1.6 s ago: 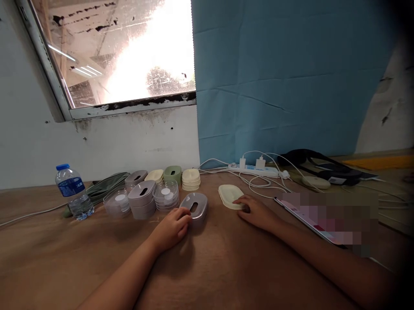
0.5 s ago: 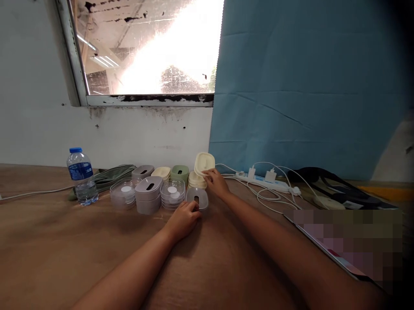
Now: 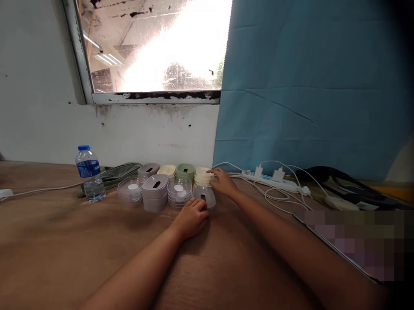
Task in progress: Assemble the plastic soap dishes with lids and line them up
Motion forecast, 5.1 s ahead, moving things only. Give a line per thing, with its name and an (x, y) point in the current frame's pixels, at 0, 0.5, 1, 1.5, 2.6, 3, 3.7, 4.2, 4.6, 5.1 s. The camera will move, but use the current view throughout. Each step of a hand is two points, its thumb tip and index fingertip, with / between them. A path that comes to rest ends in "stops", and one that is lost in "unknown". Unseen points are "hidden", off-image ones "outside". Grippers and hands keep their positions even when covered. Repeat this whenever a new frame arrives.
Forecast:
cream soap dish base: (204, 173) (207, 173) (207, 173) (207, 173) (207, 173) (207, 173) (202, 174) (204, 163) (231, 257) (234, 255)
left hand: (205, 218)/(209, 219) (206, 229)/(210, 227) (196, 235)/(190, 242) (194, 231)/(184, 242) (195, 231)/(186, 240) (193, 221)/(183, 233) (195, 221)/(186, 234) (193, 219)/(183, 230) (203, 236)/(196, 238) (208, 268)/(213, 250)
right hand: (209, 180)/(207, 174) (235, 244)/(244, 253) (235, 235)/(244, 247) (234, 234)/(244, 248) (234, 235)/(244, 248) (234, 235)/(249, 250) (202, 182)/(202, 178) (208, 176)/(206, 174) (264, 261)/(253, 265) (198, 212)/(202, 203)

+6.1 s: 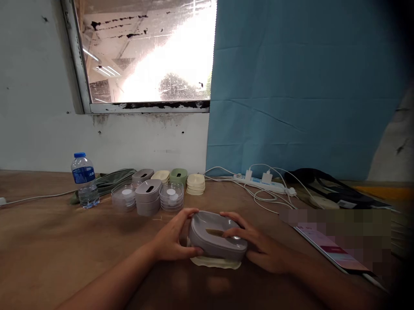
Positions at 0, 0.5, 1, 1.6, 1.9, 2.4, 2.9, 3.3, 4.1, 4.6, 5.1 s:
cream soap dish base: (216, 261) (216, 261) (216, 261) (216, 261) (216, 261) (216, 261) (216, 261) (216, 261) (223, 270) (224, 272) (228, 228)
gray slotted soap dish tray: (217, 236) (214, 241) (214, 246) (215, 247) (215, 247) (215, 247) (215, 247) (215, 247) (218, 247) (218, 248) (228, 219)
clear lid with round sticker: (171, 192) (171, 192) (171, 192) (174, 191) (179, 184) (216, 220) (214, 232) (217, 240) (218, 239) (219, 239) (229, 213)
left hand: (201, 255)/(200, 213) (197, 266)/(198, 227) (197, 267)/(201, 229) (168, 203)/(176, 199) (173, 195)/(177, 193) (190, 210)/(192, 208) (192, 221)/(192, 218) (196, 228)/(197, 224) (198, 261)/(204, 228) (199, 259)/(205, 229) (192, 227)/(196, 219)
right hand: (249, 251)/(224, 241) (244, 254)/(222, 244) (239, 274)/(217, 229) (240, 275)/(218, 228) (236, 257)/(225, 213) (233, 240)/(231, 214) (232, 253)/(222, 220) (240, 271)/(223, 227) (240, 272)/(227, 230) (238, 273)/(222, 227) (238, 234)/(231, 207)

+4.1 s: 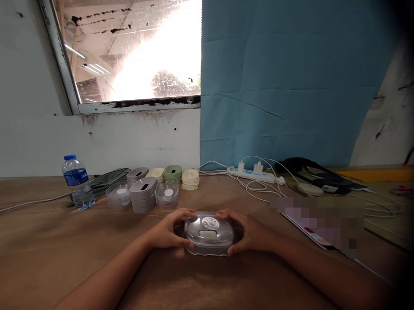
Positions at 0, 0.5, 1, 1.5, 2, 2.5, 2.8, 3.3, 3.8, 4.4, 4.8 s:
cream soap dish base: (209, 254) (209, 254) (218, 217) hidden hidden hidden hidden hidden hidden hidden hidden
gray slotted soap dish tray: (209, 236) (209, 236) (219, 209) (224, 181) (227, 181) stops
clear lid with round sticker: (209, 228) (210, 229) (220, 204) (224, 177) (228, 177) stops
cream soap dish base: (190, 175) (190, 175) (190, 175) (190, 175) (185, 175) (196, 167) (201, 225) (210, 244) stops
gray slotted soap dish tray: (143, 186) (143, 186) (143, 186) (143, 186) (143, 186) (144, 185) (144, 183) (200, 203) (212, 224) (211, 226) (210, 228)
left hand: (191, 250)/(197, 220) (192, 248)/(197, 221) (186, 220)/(189, 213) (175, 209)/(176, 213) (157, 196)/(158, 188) (149, 194)/(148, 188) (149, 192)/(148, 187) (187, 221)/(192, 211) (196, 240)/(202, 233) (194, 238)/(201, 232) (171, 204)/(179, 196)
right hand: (231, 257)/(218, 220) (228, 258)/(213, 217) (229, 223)/(223, 199) (223, 186)/(227, 177) (188, 178)/(188, 174) (204, 178)/(202, 176) (225, 233)/(219, 235) (242, 218)/(229, 203) (230, 249)/(213, 216) (229, 247)/(214, 219) (230, 247)/(214, 220)

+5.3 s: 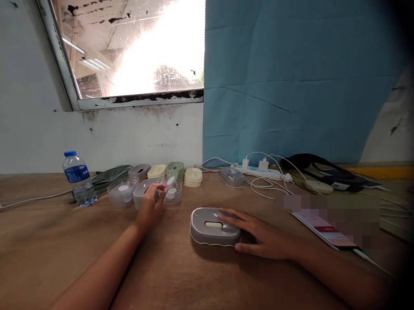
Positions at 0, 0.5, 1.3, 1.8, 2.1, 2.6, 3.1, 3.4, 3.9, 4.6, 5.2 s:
cream soap dish base: (215, 244) (215, 244) (215, 244) (216, 244) (222, 180) hidden hidden hidden hidden hidden hidden
gray slotted soap dish tray: (215, 226) (215, 226) (215, 226) (218, 228) (225, 174) (231, 172) stops
clear lid with round sticker: (170, 182) (209, 206) (215, 220) (218, 220) (226, 169) (231, 168) stops
cream soap dish base: (193, 174) (193, 174) (193, 174) (193, 174) (193, 174) (193, 174) (189, 175) (190, 170) (199, 223) (210, 253) (210, 253)
gray slotted soap dish tray: (142, 190) (142, 190) (142, 190) (142, 190) (142, 190) (142, 190) (142, 190) (145, 190) (148, 189) (204, 214) (208, 229)
left hand: (166, 191)/(166, 189) (189, 204)/(189, 200) (197, 213)/(195, 209) (191, 211)/(196, 207) (173, 201)/(175, 199) (176, 205)/(178, 201) (170, 201)/(172, 199) (152, 191)/(155, 189) (153, 199)/(155, 192) (191, 228)/(198, 220) (193, 247)/(205, 238)
right hand: (237, 247)/(220, 215) (233, 228)/(223, 205) (237, 245)/(222, 217) (237, 245)/(229, 218) (228, 184)/(234, 171) (227, 173)/(236, 164) (190, 178)/(190, 174) (190, 170)/(191, 168) (224, 235)/(219, 230) (234, 233)/(232, 196) (234, 251)/(216, 225)

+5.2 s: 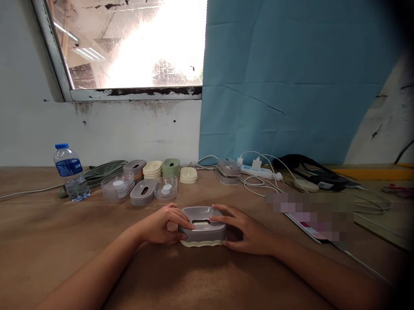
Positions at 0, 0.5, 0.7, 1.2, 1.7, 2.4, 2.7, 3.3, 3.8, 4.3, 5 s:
cream soap dish base: (202, 242) (202, 242) (202, 242) (202, 242) (202, 242) (202, 242) (202, 242) (209, 249) (211, 232) hidden hidden
gray slotted soap dish tray: (202, 223) (203, 229) (203, 229) (203, 229) (203, 229) (203, 229) (203, 229) (208, 231) (212, 219) (209, 183) (208, 176)
clear lid with round sticker: (166, 188) (166, 188) (168, 188) (167, 174) (206, 211) (203, 220) (205, 220) (209, 222) (213, 211) (209, 178) (208, 171)
left hand: (187, 240)/(199, 232) (174, 205)/(183, 196) (159, 195)/(167, 186) (162, 188)/(161, 181) (183, 223)/(183, 208) (181, 231)/(187, 204) (185, 231)/(192, 206) (188, 231)/(197, 208) (180, 213)/(187, 202) (169, 203)/(175, 198) (167, 201)/(172, 198)
right hand: (226, 244)/(210, 219) (226, 248)/(210, 228) (226, 248)/(210, 228) (226, 247)/(210, 222) (226, 234)/(216, 211) (223, 236)/(210, 215) (224, 240)/(213, 216) (229, 251)/(217, 220) (226, 236)/(221, 209) (213, 191)/(211, 179) (211, 180)/(211, 174)

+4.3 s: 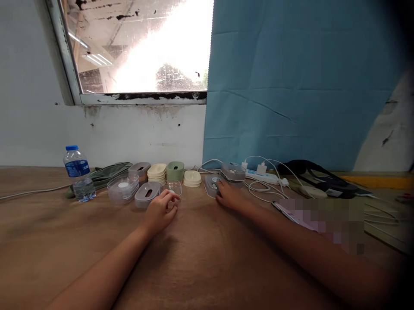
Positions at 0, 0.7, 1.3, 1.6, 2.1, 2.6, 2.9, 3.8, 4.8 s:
gray slotted soap dish tray: (213, 187) (212, 179) (217, 178) stops
cream soap dish base: (192, 177) (192, 177) (190, 177) (195, 173) (210, 234) (216, 235) (221, 248) stops
green slotted soap dish tray: (175, 167) (175, 167) (175, 167) (175, 167) (175, 167) (177, 166) (191, 165) (209, 236) (207, 235)
left hand: (174, 206)/(180, 201) (172, 204)/(177, 201) (168, 202)/(173, 200) (166, 200)/(171, 199) (170, 187)/(172, 184) (180, 174)/(182, 170) (188, 176)/(186, 168) (189, 255)/(200, 249) (168, 199)/(171, 200)
right hand: (217, 195)/(215, 183) (215, 184)/(215, 178) (190, 183)/(191, 179) (195, 176)/(196, 174) (236, 239)/(224, 238) (239, 240)/(224, 237) (244, 226)/(230, 201) (229, 270)/(207, 224) (228, 264)/(210, 220)

